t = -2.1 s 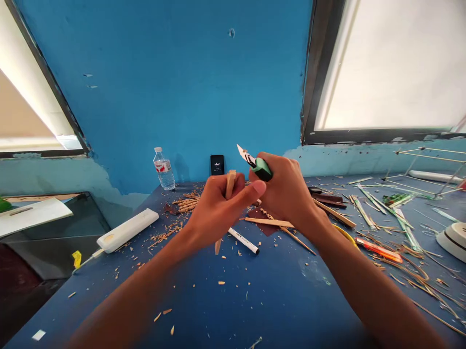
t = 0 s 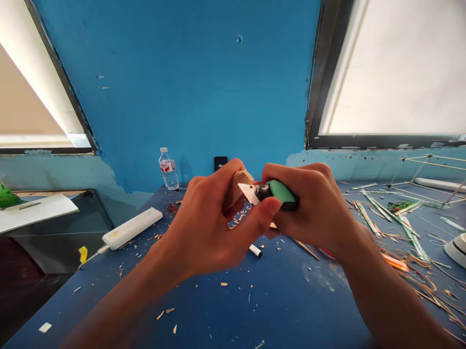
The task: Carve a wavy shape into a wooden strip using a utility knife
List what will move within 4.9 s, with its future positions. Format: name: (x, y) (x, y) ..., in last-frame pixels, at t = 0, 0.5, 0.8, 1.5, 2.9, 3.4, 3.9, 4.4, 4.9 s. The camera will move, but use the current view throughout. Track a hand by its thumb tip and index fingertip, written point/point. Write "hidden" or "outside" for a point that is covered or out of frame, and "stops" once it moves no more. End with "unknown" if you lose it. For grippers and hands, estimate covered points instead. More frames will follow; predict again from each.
wooden strip with black wavy lines: (234, 194) (247, 194) (222, 184) (230, 195) (231, 196) (232, 217) (230, 223) stops
green and black utility knife: (277, 194) (271, 173) (274, 184) (266, 194) (266, 191) (286, 166) (294, 163) (292, 167) (291, 169)
left hand: (274, 211)/(238, 211) (276, 197)/(232, 208) (276, 210)/(216, 198) (280, 214)/(232, 204) (278, 197)/(232, 205) (256, 164)/(239, 204) (238, 154)/(234, 210) (240, 155)/(237, 211) (243, 160)/(249, 213)
right hand: (274, 206)/(281, 205) (265, 178)/(284, 183) (263, 192)/(277, 194) (264, 211)/(275, 208) (267, 207)/(275, 203) (272, 171)/(294, 179) (277, 167)/(304, 177) (276, 169)/(304, 180) (276, 173)/(303, 181)

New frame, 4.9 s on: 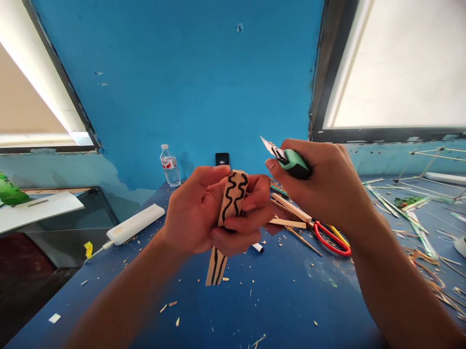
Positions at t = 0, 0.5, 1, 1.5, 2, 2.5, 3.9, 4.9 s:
wooden strip with black wavy lines: (226, 221) (222, 215) (225, 207) (229, 199) (247, 167) (243, 160) (238, 171) (225, 199)
green and black utility knife: (293, 163) (296, 162) (302, 164) (286, 184) (280, 188) (264, 178) (283, 158) (306, 145)
left hand: (241, 152)/(247, 208) (245, 159)/(255, 195) (236, 162)/(261, 186) (249, 185)/(251, 193) (276, 182)/(256, 207) (257, 168)/(245, 196) (248, 170)/(247, 169) (244, 158)/(251, 181)
right hand: (277, 168)/(306, 175) (278, 169)/(308, 177) (279, 172)/(310, 181) (276, 196)/(287, 197) (274, 197)/(296, 197) (266, 182)/(270, 181) (251, 160)/(259, 171) (275, 146)/(278, 148)

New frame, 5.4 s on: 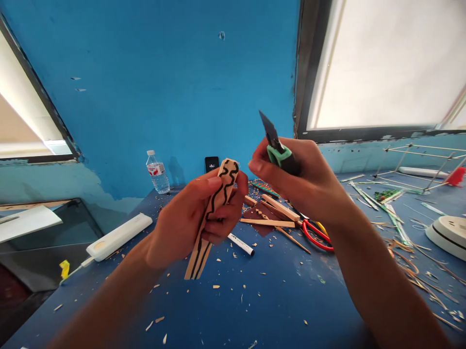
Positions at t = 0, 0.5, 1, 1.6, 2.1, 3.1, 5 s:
wooden strip with black wavy lines: (211, 216) (212, 207) (213, 194) (217, 198) (215, 197) (196, 164) (272, 150)
green and black utility knife: (281, 158) (259, 185) (254, 186) (252, 190) (245, 185) (253, 178) (335, 131)
left hand: (231, 172)/(243, 195) (240, 196)/(228, 207) (269, 211)/(233, 206) (263, 204)/(234, 210) (256, 190)/(229, 206) (187, 138)/(199, 133) (241, 171)/(240, 206)
right hand: (250, 163)/(263, 175) (252, 195)/(262, 188) (251, 200)/(259, 195) (250, 205)/(251, 205) (241, 192)/(245, 191) (232, 203)/(233, 193) (301, 126)/(309, 92)

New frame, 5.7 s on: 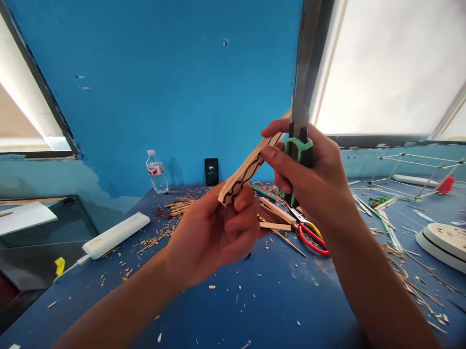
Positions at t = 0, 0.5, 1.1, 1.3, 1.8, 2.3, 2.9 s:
wooden strip with black wavy lines: (255, 161) (182, 152) (217, 185) (221, 186) (219, 193) (223, 197) (217, 219)
green and black utility knife: (298, 153) (245, 183) (273, 182) (265, 186) (257, 192) (256, 189) (250, 181)
left hand: (237, 179)/(242, 205) (179, 142)/(191, 146) (243, 190)/(235, 193) (249, 208)/(236, 198) (263, 213)/(236, 217) (265, 201)/(228, 226) (252, 176)/(232, 212)
right hand: (259, 149)/(264, 136) (210, 189)/(220, 177) (253, 190)/(267, 189) (249, 196)/(261, 190) (248, 203)/(257, 198) (242, 188)/(262, 194) (243, 165)/(254, 183)

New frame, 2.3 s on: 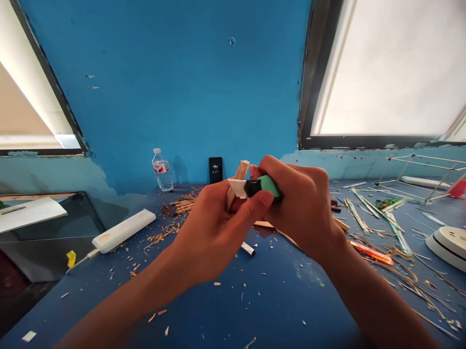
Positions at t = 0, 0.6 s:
wooden strip with black wavy lines: (234, 194) (226, 216)
green and black utility knife: (265, 187) (258, 179)
left hand: (276, 199)/(239, 223) (261, 174)/(241, 210)
right hand: (250, 186)/(271, 192) (251, 164)/(262, 181)

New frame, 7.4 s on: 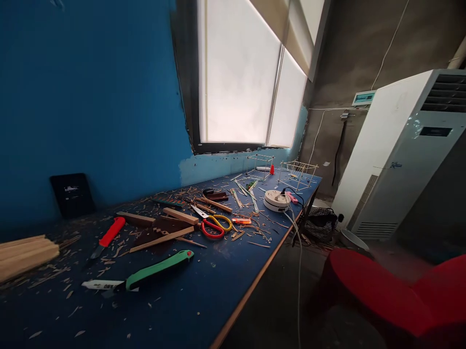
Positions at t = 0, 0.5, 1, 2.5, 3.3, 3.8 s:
green and black utility knife: (146, 274) (146, 274) (146, 274) (149, 307) (149, 311) (145, 311)

